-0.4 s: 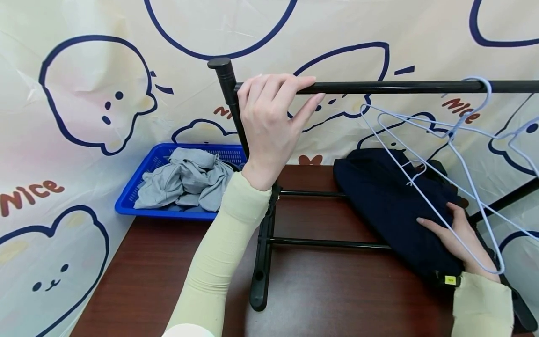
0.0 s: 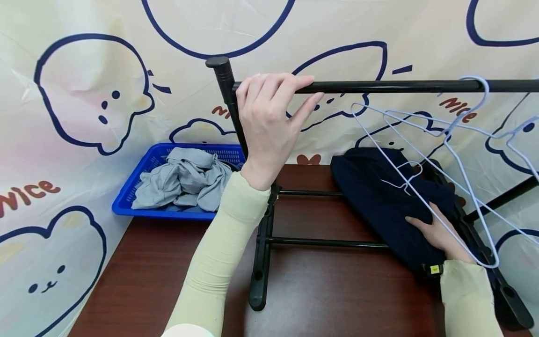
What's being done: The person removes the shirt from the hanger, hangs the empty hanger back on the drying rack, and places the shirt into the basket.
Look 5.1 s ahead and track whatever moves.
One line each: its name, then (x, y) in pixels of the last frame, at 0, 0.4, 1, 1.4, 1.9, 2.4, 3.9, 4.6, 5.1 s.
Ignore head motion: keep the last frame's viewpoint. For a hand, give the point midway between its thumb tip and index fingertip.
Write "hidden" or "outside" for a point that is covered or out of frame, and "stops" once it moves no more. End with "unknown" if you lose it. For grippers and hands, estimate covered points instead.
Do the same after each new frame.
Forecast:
navy blue shirt: (394, 204) (389, 202) (370, 207) (354, 211) (346, 217) (347, 225) (308, 230) (322, 229) (324, 229)
light blue wire hanger: (404, 189) (401, 189) (383, 188) (366, 192) (355, 196) (356, 202) (359, 195) (337, 199) (333, 200)
right hand: (414, 208) (414, 205) (391, 204) (376, 207) (366, 210) (373, 218) (367, 213) (349, 210) (352, 203)

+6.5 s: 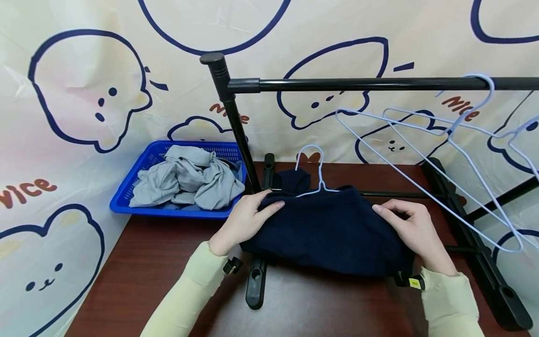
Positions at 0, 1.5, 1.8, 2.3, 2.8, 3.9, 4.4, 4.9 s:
navy blue shirt: (324, 227) (326, 227) (325, 225) (320, 221) (319, 218) (317, 225) (315, 233) (308, 236)
light blue wire hanger: (322, 197) (286, 198) (282, 194) (280, 194) (274, 192) (275, 199) (278, 202) (271, 192)
right hand: (371, 210) (381, 210) (380, 209) (373, 203) (369, 205) (363, 194) (353, 221) (357, 260)

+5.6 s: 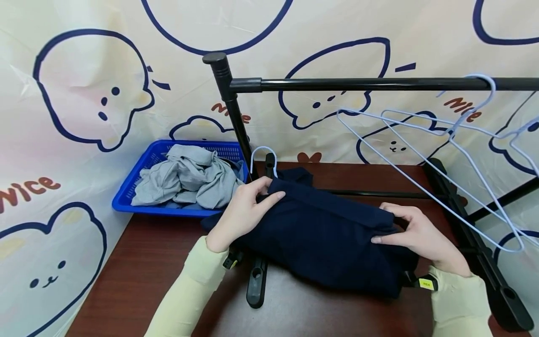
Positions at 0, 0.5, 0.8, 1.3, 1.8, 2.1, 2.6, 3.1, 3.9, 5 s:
navy blue shirt: (317, 234) (314, 230) (314, 231) (306, 227) (297, 227) (298, 229) (302, 234) stops
light blue wire hanger: (275, 191) (279, 188) (281, 190) (286, 195) (293, 198) (291, 203) (291, 210) (295, 211) (329, 211) (347, 221)
left hand: (276, 193) (272, 184) (273, 185) (276, 192) (280, 193) (279, 197) (277, 201) (281, 202) (271, 208) (279, 212)
right hand: (366, 230) (359, 223) (356, 211) (335, 202) (308, 201) (308, 206) (346, 198) (337, 210) (370, 206) (343, 192)

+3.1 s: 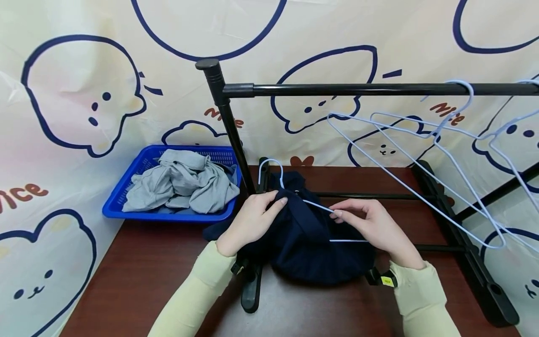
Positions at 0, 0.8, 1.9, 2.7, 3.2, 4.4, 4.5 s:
light blue wire hanger: (288, 213) (322, 213) (340, 222) (363, 219) (369, 219) (395, 212) (399, 213)
left hand: (275, 205) (265, 211) (273, 215) (261, 195) (266, 184) (297, 90) (297, 87)
right hand: (329, 212) (361, 207) (335, 194) (367, 193) (375, 195) (407, 192) (409, 191)

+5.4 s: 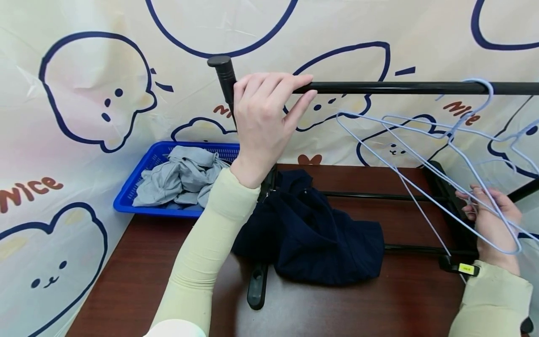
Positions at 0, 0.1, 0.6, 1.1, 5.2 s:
light blue wire hanger: (442, 206) (448, 206) (458, 207) (443, 216) hidden
right hand: (464, 187) (472, 188) (490, 195) (469, 200) unknown

